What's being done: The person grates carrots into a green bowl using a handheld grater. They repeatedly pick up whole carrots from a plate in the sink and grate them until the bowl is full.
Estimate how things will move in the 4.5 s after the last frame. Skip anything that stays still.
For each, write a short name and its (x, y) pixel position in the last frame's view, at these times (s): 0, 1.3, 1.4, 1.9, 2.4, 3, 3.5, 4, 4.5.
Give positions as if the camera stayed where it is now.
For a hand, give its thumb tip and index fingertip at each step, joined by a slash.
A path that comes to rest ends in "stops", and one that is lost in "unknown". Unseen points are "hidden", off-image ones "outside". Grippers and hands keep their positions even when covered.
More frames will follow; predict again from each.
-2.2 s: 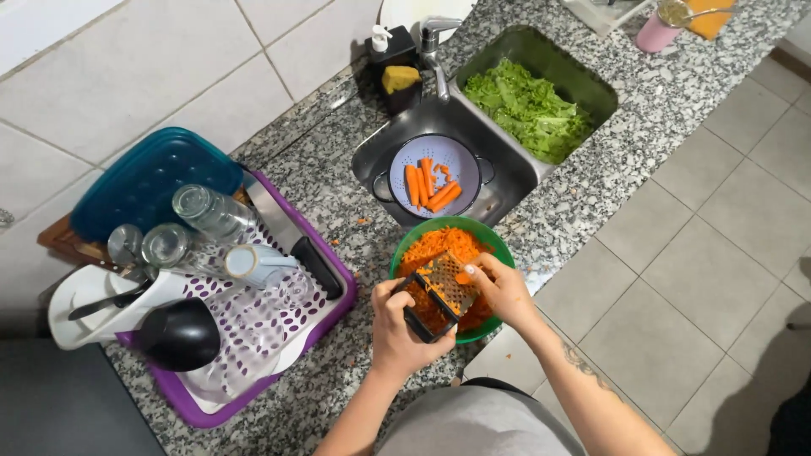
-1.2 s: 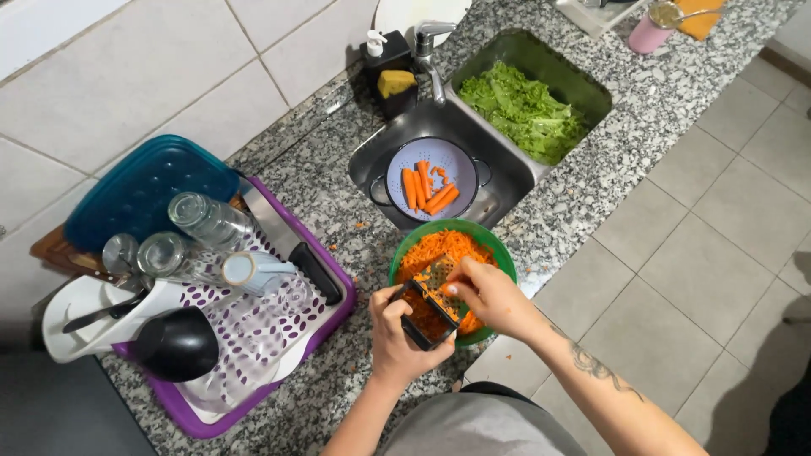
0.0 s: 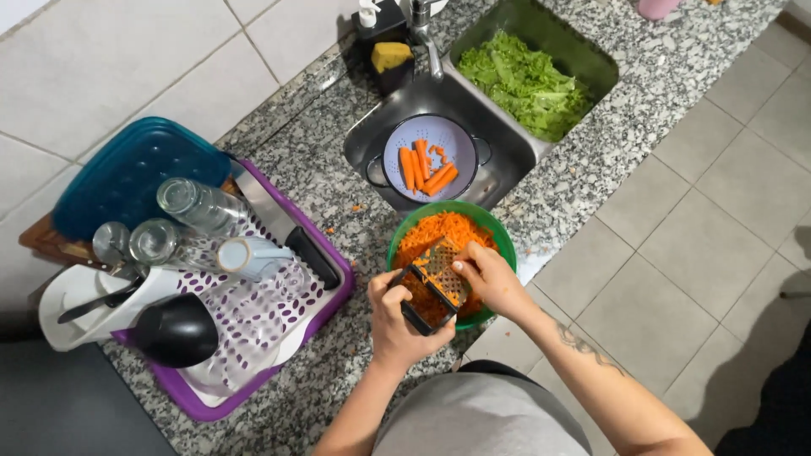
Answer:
right hand: (456, 260)/(466, 270) (460, 267)/(464, 267) (460, 263)/(473, 273) (447, 255)/(471, 274) (433, 260)/(464, 278) (438, 248)/(469, 270) (443, 250)/(470, 270) stops

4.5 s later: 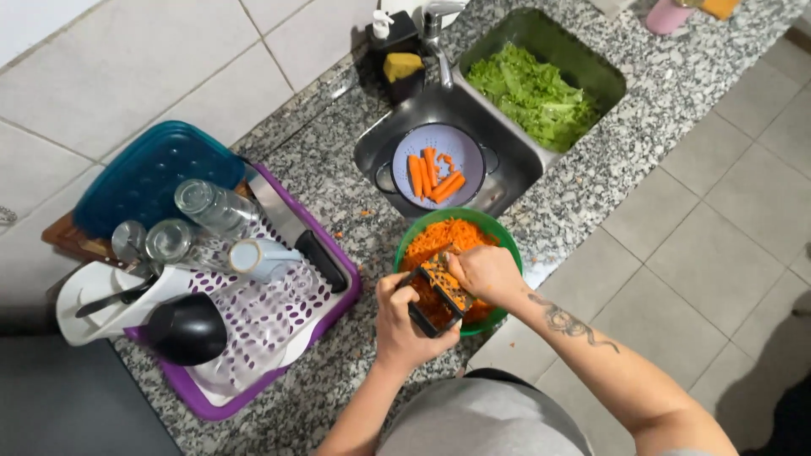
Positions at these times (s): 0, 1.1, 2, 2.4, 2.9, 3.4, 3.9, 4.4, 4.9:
box grater with black handle: (438, 291) (443, 286) (444, 268) (448, 279) (448, 286) (440, 288) stops
peeled carrot: (452, 190) (452, 190) (442, 179) (496, 232) (473, 253) (460, 259) (458, 250) (450, 249) (457, 261)
left hand: (454, 322)/(415, 298) (453, 320)/(414, 296) (434, 285)/(422, 292) (460, 313)/(423, 287) (462, 318)/(421, 298) stops
right hand: (447, 257)/(477, 277) (494, 192)/(488, 180) (452, 182)/(454, 172) (492, 218)/(509, 230) (471, 254)/(485, 258) (456, 264)/(473, 270) (459, 242)/(474, 256) (450, 239)/(467, 254) (455, 263)/(476, 276)

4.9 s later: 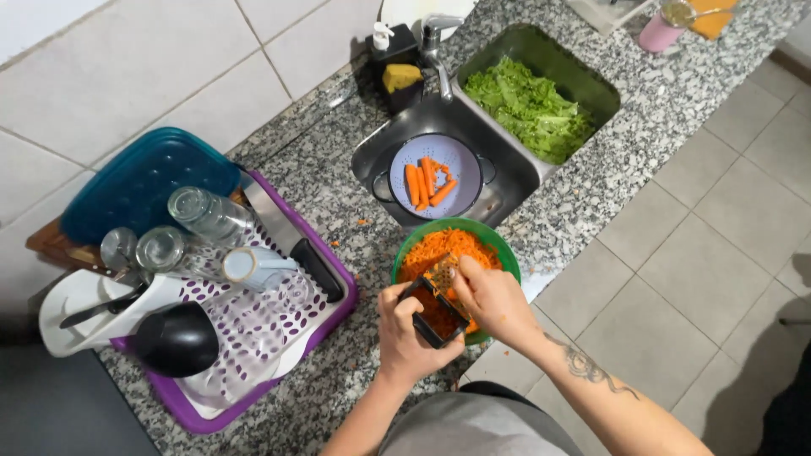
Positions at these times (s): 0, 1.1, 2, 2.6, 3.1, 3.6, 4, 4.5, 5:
left hand: (456, 332)/(419, 308) (453, 334)/(413, 312) (450, 338)/(405, 316) (450, 337)/(405, 315) (449, 337)/(404, 315) (453, 332)/(410, 312) stops
right hand: (453, 274)/(473, 287) (456, 281)/(453, 273) (436, 276)/(434, 274) (437, 256)/(436, 255) (430, 273)/(431, 273) (451, 266)/(455, 261) (451, 289)/(459, 291) (452, 285)/(455, 287) (449, 276)/(456, 281)

